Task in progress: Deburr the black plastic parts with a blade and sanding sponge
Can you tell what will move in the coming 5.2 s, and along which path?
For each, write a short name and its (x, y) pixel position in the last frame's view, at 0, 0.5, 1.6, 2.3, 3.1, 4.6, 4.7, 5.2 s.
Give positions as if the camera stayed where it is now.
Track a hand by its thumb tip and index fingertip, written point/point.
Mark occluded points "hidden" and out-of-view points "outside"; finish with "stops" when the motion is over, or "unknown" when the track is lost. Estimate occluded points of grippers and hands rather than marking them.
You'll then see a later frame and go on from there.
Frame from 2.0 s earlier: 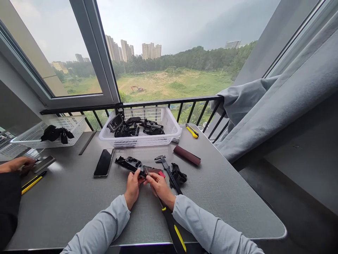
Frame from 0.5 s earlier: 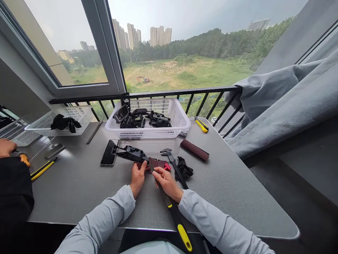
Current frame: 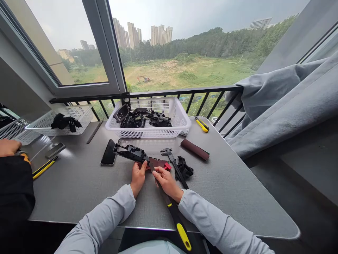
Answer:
black plastic housing part: (134, 154) (138, 154) (139, 154) (154, 161) (162, 127) (165, 114) stops
flat file with black and yellow handle: (170, 205) (171, 205) (173, 205) (172, 202) (182, 167) (195, 141) (195, 140) (202, 141)
left hand: (147, 160)/(145, 160) (146, 159)/(145, 161) (148, 162)/(146, 160) (149, 170)/(153, 163) (153, 138)/(147, 130) (162, 128)/(163, 124) stops
right hand: (151, 171)/(152, 173) (152, 169)/(153, 171) (154, 169)/(154, 170) (162, 159)/(163, 167) (165, 137)/(169, 144) (174, 129)/(172, 132) (175, 128)/(173, 132) (176, 130)/(175, 132)

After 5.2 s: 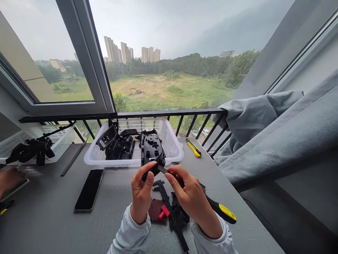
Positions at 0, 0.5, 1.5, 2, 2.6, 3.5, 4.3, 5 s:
black plastic housing part: (153, 151) (153, 151) (157, 156) (149, 156) (148, 156) (151, 156) (162, 157) (169, 165)
flat file with black and yellow handle: (198, 194) (194, 194) (182, 189) (187, 190) (195, 199) (184, 194) (183, 184) (188, 189)
left hand: (150, 172)/(152, 164) (154, 171)/(153, 166) (148, 163)/(135, 155) (143, 166)/(138, 165) (150, 167)/(144, 164) (149, 167)/(134, 166) (158, 171)/(143, 163) (142, 161)/(146, 152)
right hand: (167, 174)/(166, 174) (162, 179)/(160, 178) (168, 169)/(160, 167) (163, 173)/(158, 167) (161, 175)/(156, 169) (164, 176)/(160, 176) (173, 168)/(166, 166) (186, 172)/(176, 169)

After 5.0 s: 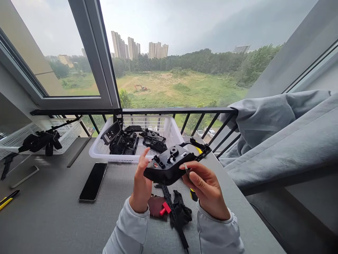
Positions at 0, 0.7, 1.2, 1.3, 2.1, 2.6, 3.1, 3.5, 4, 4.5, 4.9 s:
black plastic housing part: (173, 162) (174, 173) (158, 151) (157, 151) (155, 149) (153, 152) (159, 153) (156, 154) (145, 150) (146, 150) (149, 153)
flat file with black and yellow handle: (192, 187) (201, 190) (197, 177) (194, 185) (196, 195) (188, 180) (184, 181) (184, 180) (196, 192) (196, 191) (191, 182)
left hand: (145, 157)/(150, 148) (166, 176)/(171, 171) (151, 157)/(156, 156) (150, 158)/(155, 157) (151, 158)/(157, 158) (154, 160)/(154, 156) (156, 159)/(155, 152) (160, 161)/(150, 151) (152, 158)/(141, 152) (152, 158)/(141, 152) (157, 158)/(142, 150)
right hand: (191, 170)/(180, 167) (194, 182)/(185, 182) (186, 161)/(181, 159) (178, 168)/(175, 166) (168, 174)/(166, 171) (175, 163)/(173, 161) (174, 158)/(172, 158) (169, 160)/(170, 159) (167, 168)/(165, 165) (166, 170)/(164, 166) (173, 164)/(172, 161)

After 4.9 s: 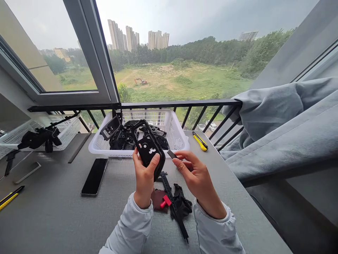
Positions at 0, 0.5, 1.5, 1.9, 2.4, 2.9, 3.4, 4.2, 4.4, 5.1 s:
black plastic housing part: (149, 147) (144, 154) (126, 181) (127, 180) (127, 181) (139, 195) (139, 197) (143, 242) (142, 245) (134, 253)
flat file with black and yellow handle: (191, 176) (191, 180) (193, 204) (198, 207) stops
flat maroon sanding sponge: (158, 200) (158, 200) (158, 200) (149, 199) (151, 195) (153, 207) (154, 206) (149, 232) (152, 225) (156, 228)
left hand: (156, 153)/(142, 146) (142, 151)/(137, 146) (130, 184)/(122, 177) (132, 183)/(123, 176) (133, 185)/(125, 178) (141, 206)/(137, 189) (143, 208)/(139, 193) (137, 193)/(138, 193) (139, 191)/(142, 197) (145, 198)/(141, 206)
right hand: (174, 159)/(172, 156) (186, 159)/(180, 157) (169, 175)/(170, 169) (152, 197)/(148, 182) (146, 192)/(150, 179) (152, 195)/(154, 186) (156, 191)/(152, 189) (143, 213)/(142, 210) (147, 206)/(148, 207) (147, 209)/(152, 212)

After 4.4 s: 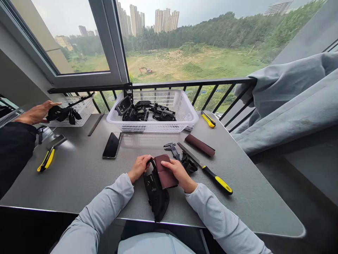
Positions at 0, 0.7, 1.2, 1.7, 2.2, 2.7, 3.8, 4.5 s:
black plastic housing part: (155, 190) (150, 195) (149, 194) (149, 197) (149, 197) (143, 195) stops
flat maroon sanding sponge: (166, 171) (169, 174) (168, 173) (170, 168) (170, 168) (179, 171) (176, 179) (175, 176)
left hand: (152, 154)/(154, 160) (158, 159)/(153, 167) (158, 159)/(154, 167) (159, 163)/(153, 170) (159, 162)/(156, 167) (162, 178)/(160, 178) (163, 185)/(162, 185) (164, 181)/(161, 182)
right hand: (160, 162)/(160, 166) (160, 165)/(163, 169) (160, 165)/(163, 169) (164, 159)/(166, 163) (164, 159)/(166, 163) (169, 162)/(173, 166) (166, 174)/(170, 178) (166, 170)/(167, 172)

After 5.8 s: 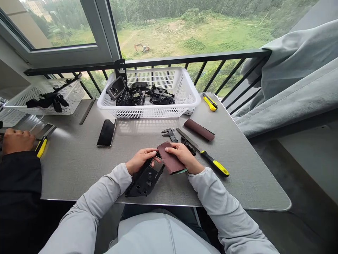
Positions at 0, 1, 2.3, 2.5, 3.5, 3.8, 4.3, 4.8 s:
black plastic housing part: (146, 176) (143, 177) (149, 181) (152, 182) (156, 183) (153, 182) (159, 175) (167, 159)
flat maroon sanding sponge: (172, 158) (172, 155) (169, 157) (170, 156) (173, 156) (171, 156) (177, 150) (188, 144)
left hand: (158, 152)/(162, 151) (158, 150)/(157, 153) (159, 153)/(158, 151) (161, 159)/(160, 152) (159, 152)/(158, 151) (156, 147)/(151, 150) (152, 144)/(153, 146) (148, 142)/(146, 139)
right hand: (163, 149)/(163, 150) (166, 146)/(165, 146) (163, 147)/(163, 148) (164, 147)/(163, 147) (166, 147)/(165, 148) (165, 146)/(163, 146) (173, 140)/(171, 140) (188, 133)/(185, 134)

